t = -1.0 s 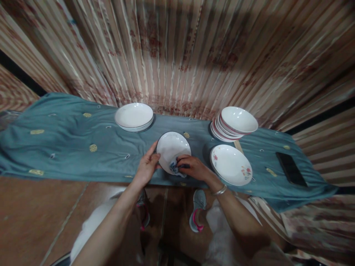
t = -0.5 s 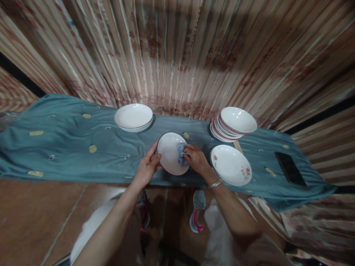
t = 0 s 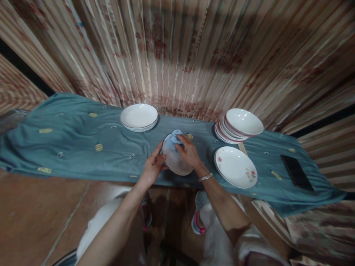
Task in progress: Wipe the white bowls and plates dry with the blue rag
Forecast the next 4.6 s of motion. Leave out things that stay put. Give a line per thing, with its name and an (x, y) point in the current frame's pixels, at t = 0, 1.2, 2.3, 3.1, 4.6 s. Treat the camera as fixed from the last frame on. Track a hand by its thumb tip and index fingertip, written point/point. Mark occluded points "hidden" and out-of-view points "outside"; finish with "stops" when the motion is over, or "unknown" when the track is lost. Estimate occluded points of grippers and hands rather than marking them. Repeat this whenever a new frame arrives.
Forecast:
blue rag: (175, 140) (173, 174) (188, 152) (168, 139) (180, 177)
right hand: (176, 145)/(175, 136) (174, 177)/(171, 174) (192, 152)/(187, 152) (172, 139)/(166, 133) (185, 181)/(181, 186)

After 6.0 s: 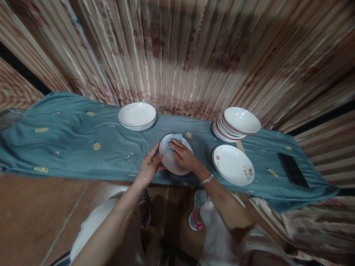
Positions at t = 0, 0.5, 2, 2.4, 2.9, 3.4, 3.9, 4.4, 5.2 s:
white bowl with thin dark rim: (176, 154) (176, 154) (176, 154) (176, 154) (174, 154) (173, 154) (174, 153) (187, 152) (182, 152)
blue rag: (175, 142) (173, 156) (167, 152) (179, 166) (199, 160) (203, 151) (206, 148) (187, 143) (172, 147)
left hand: (165, 154)/(159, 143) (166, 154)/(159, 144) (165, 155)/(160, 144) (165, 153)/(159, 143) (158, 153)/(158, 146) (179, 178)/(181, 169) (178, 171)/(183, 171) (182, 156)/(181, 153) (167, 148)/(169, 148)
right hand: (174, 153)/(167, 145) (177, 162)/(168, 164) (171, 162)/(161, 159) (183, 169)/(175, 173) (197, 155)/(193, 156) (208, 144)/(204, 147) (216, 139)/(211, 142) (189, 148)/(185, 140) (167, 160)/(164, 144)

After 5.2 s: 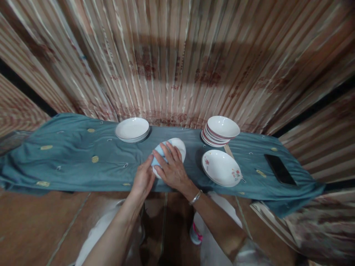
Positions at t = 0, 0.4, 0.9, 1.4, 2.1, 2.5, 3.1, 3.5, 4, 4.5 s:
blue rag: (160, 154) (173, 144) (184, 151) (188, 150) (183, 145) (163, 155) (183, 149) (186, 155) (188, 156) hidden
left hand: (155, 155)/(158, 155) (158, 157)/(160, 160) (155, 158)/(157, 160) (161, 159)/(162, 160) (164, 158)/(162, 159) (158, 155)/(162, 155) (161, 157)/(160, 159) (157, 157)/(158, 159) (156, 156)/(158, 157) (160, 159)/(159, 160)
right hand: (156, 166)/(153, 152) (175, 148)/(173, 138) (186, 150)/(183, 145) (190, 146)/(185, 143) (183, 145)/(179, 139) (164, 164)/(158, 152) (186, 147)/(181, 140) (189, 151)/(185, 145) (188, 152)/(182, 149) unknown

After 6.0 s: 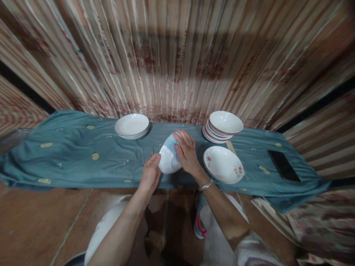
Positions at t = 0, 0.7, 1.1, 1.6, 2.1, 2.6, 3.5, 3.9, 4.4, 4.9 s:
blue rag: (172, 144) (187, 150) (190, 147) (194, 144) (189, 144) (160, 149) (179, 148) (172, 156) (167, 153) (175, 152)
left hand: (165, 154)/(164, 156) (162, 155)/(159, 157) (161, 154)/(158, 156) (164, 157)/(162, 158) (163, 153)/(163, 152) (163, 156)/(161, 153) (156, 152)/(153, 155) (155, 152)/(154, 153) (159, 151)/(157, 154) (160, 150)/(157, 154)
right hand: (177, 145)/(172, 135) (189, 145)/(185, 141) unknown

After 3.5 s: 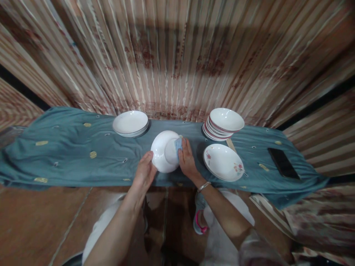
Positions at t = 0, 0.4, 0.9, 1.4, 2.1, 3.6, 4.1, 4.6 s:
blue rag: (179, 146) (172, 154) (167, 151) (175, 150) (168, 161) (179, 153) (172, 165) (162, 166)
right hand: (180, 150)/(182, 139) (174, 164)/(174, 149) (168, 158)/(169, 142) (176, 157)/(178, 142) (169, 169)/(166, 155) (182, 158)/(183, 148) (174, 176)/(177, 160) (166, 171)/(161, 158)

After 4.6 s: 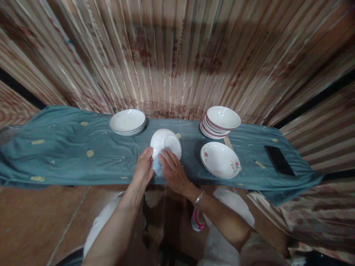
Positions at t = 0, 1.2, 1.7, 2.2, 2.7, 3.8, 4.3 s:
white bowl with thin dark rim: (166, 149) (171, 150) (164, 152) (161, 154) (164, 152) (164, 151) (167, 148)
blue rag: (159, 164) (180, 137) (177, 148) (172, 153) (160, 158) (166, 164) (155, 160)
left hand: (157, 147)/(153, 150) (163, 152)/(162, 153) (154, 148)/(152, 150) (151, 148)/(149, 150) (153, 149)/(153, 150) (154, 147)/(154, 149) (157, 149)/(156, 149)
right hand: (163, 169)/(158, 156) (182, 132)/(177, 130) (181, 145)/(178, 141) (174, 160)/(176, 149) (165, 162)/(164, 146) (170, 168)/(170, 153) (158, 163)/(154, 149)

